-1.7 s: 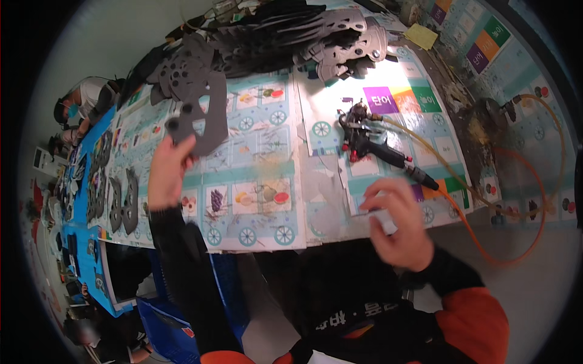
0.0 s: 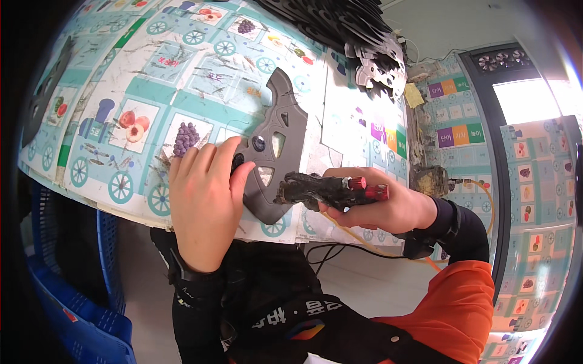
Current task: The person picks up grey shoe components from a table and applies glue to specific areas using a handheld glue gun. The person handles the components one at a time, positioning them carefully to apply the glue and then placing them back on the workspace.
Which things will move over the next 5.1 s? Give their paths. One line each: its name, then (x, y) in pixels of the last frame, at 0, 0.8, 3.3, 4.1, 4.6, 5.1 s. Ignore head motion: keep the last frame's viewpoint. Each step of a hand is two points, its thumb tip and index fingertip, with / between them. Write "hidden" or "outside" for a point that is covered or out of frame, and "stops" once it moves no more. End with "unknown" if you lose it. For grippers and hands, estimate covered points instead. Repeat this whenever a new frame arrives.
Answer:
black glue spray gun with red knobs: (330, 191) (336, 173) (344, 124) (345, 141) (338, 141) (341, 158)
right hand: (345, 218)/(331, 208) (346, 202)/(330, 188) (341, 163)/(343, 155) (352, 175)/(339, 162) (344, 177)/(330, 164) (347, 192)/(327, 172)

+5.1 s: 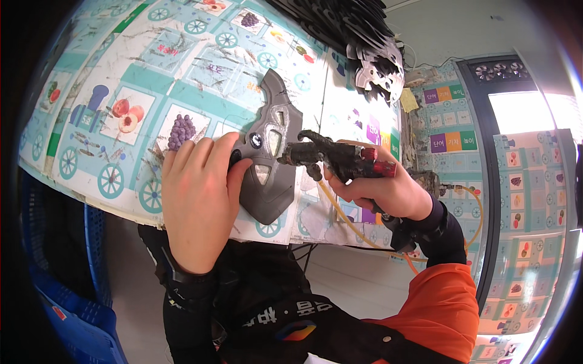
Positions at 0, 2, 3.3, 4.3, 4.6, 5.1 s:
grey shoe component with cutouts: (274, 147) (233, 109) (48, 103) stops
black glue spray gun with red knobs: (341, 159) (367, 155) (360, 165) stops
grey shoe component with handwritten mark: hidden outside outside (224, 256) (252, 189) (282, 126)
left hand: (240, 162)/(234, 136) (172, 132)/(165, 104) outside (155, 153)/(147, 150) (171, 131)/(172, 125) (214, 167)/(223, 129)
right hand: (345, 194)/(324, 173) (370, 176)/(371, 148) (345, 228)/(350, 220) (348, 220)/(351, 219) (348, 216)/(350, 214) (356, 214)/(350, 211)

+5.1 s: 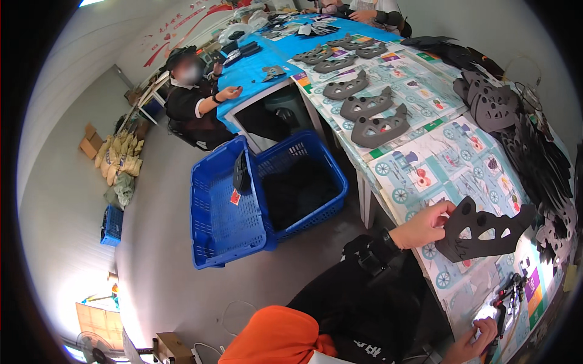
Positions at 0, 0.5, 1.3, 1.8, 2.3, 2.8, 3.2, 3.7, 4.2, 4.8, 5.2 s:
grey shoe component with handwritten mark: (483, 233) (478, 221) (471, 231) stops
left hand: (442, 234)/(458, 219) (441, 236)/(458, 197) (354, 183)/(291, 110) (308, 189)/(287, 186) (358, 309)/(450, 152) (388, 125)/(408, 106) (429, 182)/(427, 144) (454, 208)/(459, 191) (458, 260)/(468, 255) (451, 217)/(458, 212) (447, 216)/(453, 212)
right hand: (482, 322)/(480, 320) (482, 318)/(480, 318) (472, 330)/(474, 326) (473, 325)/(475, 324) (473, 327)/(474, 326) (470, 329)/(474, 323) (475, 330)/(476, 328) (485, 330)/(492, 326) (436, 319)/(448, 295) (473, 321)/(483, 309) (472, 320)/(475, 315)

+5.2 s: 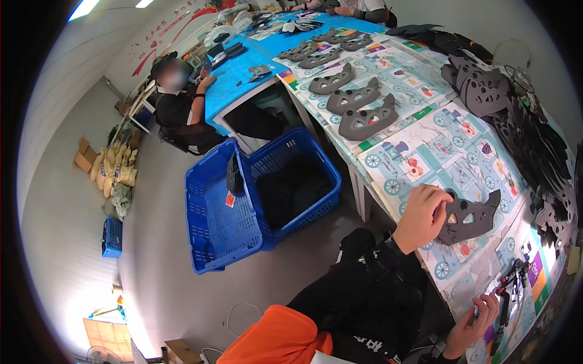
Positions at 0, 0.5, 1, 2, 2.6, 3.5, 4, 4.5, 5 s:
grey shoe component with handwritten mark: (468, 218) (468, 218) (468, 218) (468, 218) (468, 218) (468, 218) (467, 221) (469, 225) (492, 222)
left hand: (442, 205)/(448, 200) (443, 205)/(449, 199) (311, 147)/(335, 109) (401, 119)/(395, 141) (437, 214)/(441, 223) (449, 211)/(455, 189) (447, 211)/(452, 187) (442, 213)/(452, 199) (370, 188)/(382, 236)

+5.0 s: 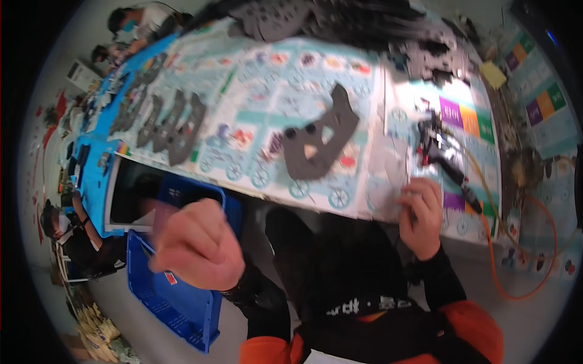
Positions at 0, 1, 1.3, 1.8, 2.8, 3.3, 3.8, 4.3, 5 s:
black glue spray gun with red knobs: (435, 151) (442, 141) (446, 142) (444, 143) (461, 129) (389, 151) (385, 167) (380, 169) (388, 165)
grey shoe component with handwritten mark: (324, 136) (339, 130) (345, 136) (340, 139) (336, 139) (342, 147) stops
left hand: (157, 234)/(217, 249) (307, 148)/(297, 135) (319, 150)/(315, 139) (316, 149)/(309, 139) (310, 144)/(308, 138) (315, 154)/(311, 144) stops
right hand: (410, 207)/(405, 201) (449, 160)/(446, 131) (456, 160)/(451, 135) (456, 164)/(451, 142) (468, 151)/(461, 121) (391, 174)/(383, 172) (388, 190)/(378, 165) (384, 190)/(375, 170) (390, 188)/(384, 163)

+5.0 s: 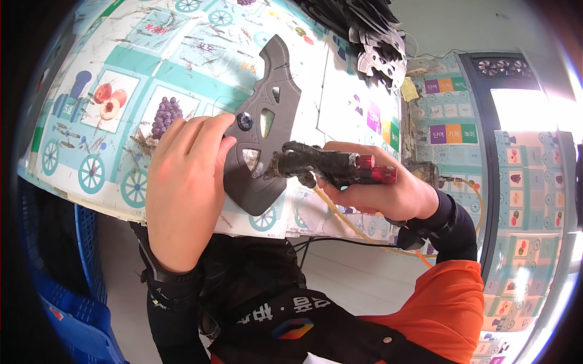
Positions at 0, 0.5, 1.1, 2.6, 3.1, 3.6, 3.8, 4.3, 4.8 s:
black glue spray gun with red knobs: (330, 167) (340, 151) (349, 129) (346, 100) (348, 112) (352, 123) (347, 119) (340, 127) (341, 151)
right hand: (338, 200)/(318, 160) (345, 183)/(323, 145) (351, 170)/(339, 154) (340, 135)/(344, 138) (345, 158)/(348, 153) (351, 159)/(336, 145) (346, 164)/(340, 155) (342, 165)/(326, 150) (343, 187)/(323, 150)

